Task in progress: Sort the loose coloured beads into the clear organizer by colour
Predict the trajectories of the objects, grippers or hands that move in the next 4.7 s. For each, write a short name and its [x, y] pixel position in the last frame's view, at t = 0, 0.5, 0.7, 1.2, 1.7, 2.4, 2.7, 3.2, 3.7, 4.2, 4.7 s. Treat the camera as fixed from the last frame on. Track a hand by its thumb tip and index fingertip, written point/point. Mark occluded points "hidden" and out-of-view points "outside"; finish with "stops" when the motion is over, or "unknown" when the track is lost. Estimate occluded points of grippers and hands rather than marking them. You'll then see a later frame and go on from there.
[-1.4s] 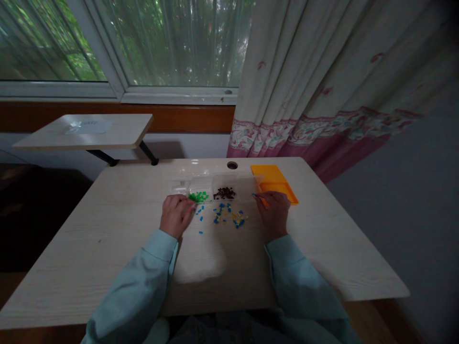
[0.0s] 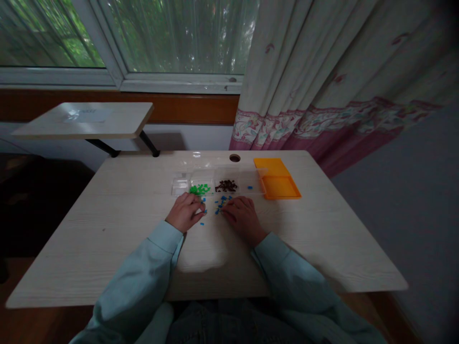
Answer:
left hand: [205, 214]/[204, 210] [210, 216]/[212, 214] [201, 209]/[204, 205] [205, 207]/[203, 200] [206, 203]/[204, 200] [181, 189]/[181, 185] [199, 201]/[200, 196] [210, 207]/[211, 201] [210, 210]/[212, 206] stops
right hand: [224, 213]/[223, 210] [222, 217]/[219, 212] [216, 219]/[213, 214] [218, 219]/[217, 217] [235, 200]/[233, 198] [246, 190]/[243, 186] [232, 199]/[230, 197] [231, 204]/[226, 198] [225, 208]/[222, 203] [225, 207]/[224, 205] [228, 208]/[227, 206]

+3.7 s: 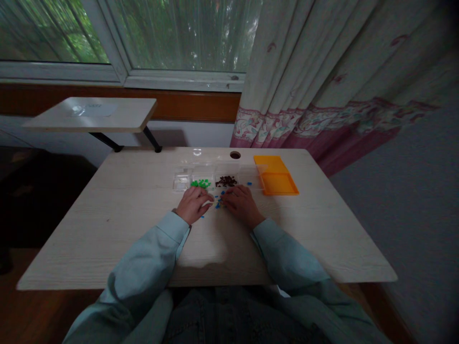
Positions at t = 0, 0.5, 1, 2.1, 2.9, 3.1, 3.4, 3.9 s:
right hand: [225, 202]/[222, 198] [225, 202]/[224, 200] [228, 203]/[227, 201] [226, 206]/[225, 203] [243, 188]/[240, 187] [257, 180]/[256, 180] [256, 181]/[255, 181] [254, 181]/[252, 181]

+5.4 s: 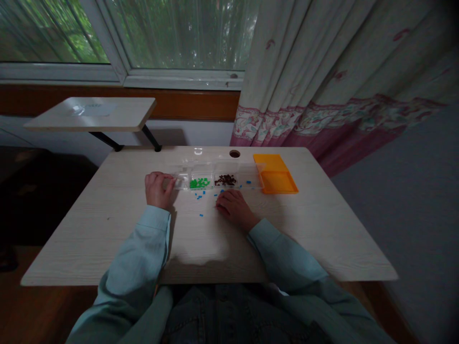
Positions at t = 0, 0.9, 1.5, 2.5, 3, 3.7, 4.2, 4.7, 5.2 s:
left hand: [175, 180]/[171, 179] [180, 183]/[181, 179] [201, 198]/[199, 195] [217, 209]/[217, 198] [208, 201]/[208, 197] [176, 184]/[179, 177] [193, 199]/[193, 194] [209, 204]/[207, 203] [215, 205]/[217, 202]
right hand: [218, 207]/[217, 206] [256, 179]/[254, 177] [228, 199]/[226, 195] [219, 203]/[221, 202] [218, 201]/[216, 201] [253, 177]/[252, 177] [239, 187]/[238, 186] [224, 203]/[221, 201] [225, 201]/[221, 198]

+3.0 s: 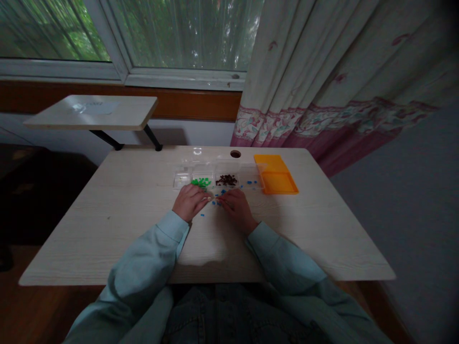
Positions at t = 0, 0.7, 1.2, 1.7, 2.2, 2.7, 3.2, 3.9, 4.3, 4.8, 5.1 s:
blue bead: hidden hidden hidden hidden hidden hidden hidden [211, 208] [227, 187] [251, 175] hidden
left hand: [208, 200]/[208, 197] [177, 184]/[179, 177] [194, 199]/[193, 193] [209, 204]/[207, 203] [215, 205]/[217, 201] [213, 206]/[211, 200] [211, 204]/[210, 203] [188, 187]/[187, 187] [195, 191]/[194, 192] [205, 197]/[203, 197] [208, 194]/[207, 198]
right hand: [218, 201]/[216, 201] [253, 177]/[253, 177] [240, 187]/[238, 186] [224, 203]/[222, 201] [226, 201]/[222, 198] [223, 203]/[220, 200] [215, 212]/[212, 210] [212, 210]/[211, 210] [231, 192]/[227, 189] [254, 178]/[250, 175] [214, 204]/[212, 191]

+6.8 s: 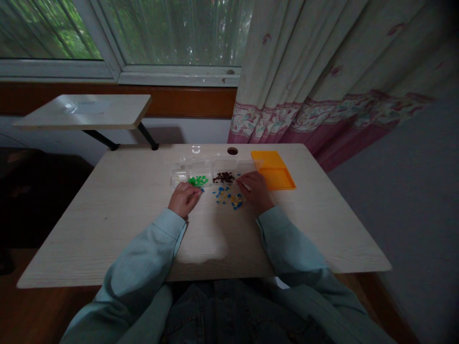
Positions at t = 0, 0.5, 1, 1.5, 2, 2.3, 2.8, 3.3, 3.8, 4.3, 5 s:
yellow bead: hidden hidden hidden [212, 195] [176, 179] [175, 178] hidden hidden hidden hidden hidden
left hand: [200, 194]/[202, 193] [201, 194]/[202, 193] [206, 197]/[208, 189] [209, 200]/[211, 194] [175, 180]/[176, 179] [173, 179]/[175, 179] [169, 180]/[171, 173] [195, 192]/[198, 187] [204, 195]/[204, 188] [205, 199]/[205, 195] [210, 204]/[210, 200]
right hand: [238, 183]/[235, 182] [218, 199]/[216, 197] [217, 192]/[217, 193] [212, 196]/[210, 197] [223, 195]/[221, 195] [220, 203]/[218, 202] [221, 201]/[220, 200] [249, 175]/[249, 174] [234, 185]/[231, 182] [225, 201]/[223, 197] [224, 199]/[222, 197]

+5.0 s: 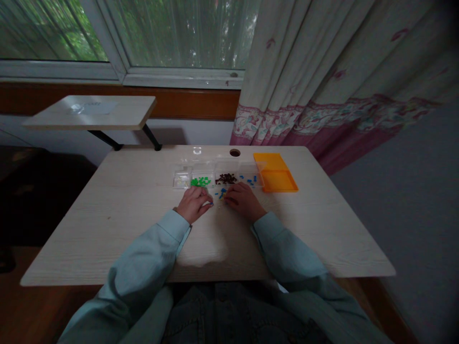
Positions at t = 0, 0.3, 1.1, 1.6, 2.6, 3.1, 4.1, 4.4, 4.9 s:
blue bead: hidden hidden [216, 202] [213, 204] [256, 173] hidden hidden hidden hidden
yellow bead: hidden hidden [214, 201] [186, 183] [177, 176] [179, 176] hidden hidden hidden
left hand: [212, 205]/[212, 201] [211, 205]/[213, 198] [214, 206]/[214, 201] [185, 184]/[184, 182] [175, 181]/[176, 175] [176, 182]/[178, 175] [199, 194]/[205, 190] [205, 198]/[209, 192] [228, 195]/[232, 190]
right hand: [226, 200]/[224, 199] [224, 200]/[223, 200] [218, 204]/[215, 203] [215, 207]/[213, 205] [258, 176]/[255, 173] [240, 189]/[236, 186] [242, 182]/[242, 181] [245, 181]/[245, 180] [239, 183]/[238, 182]

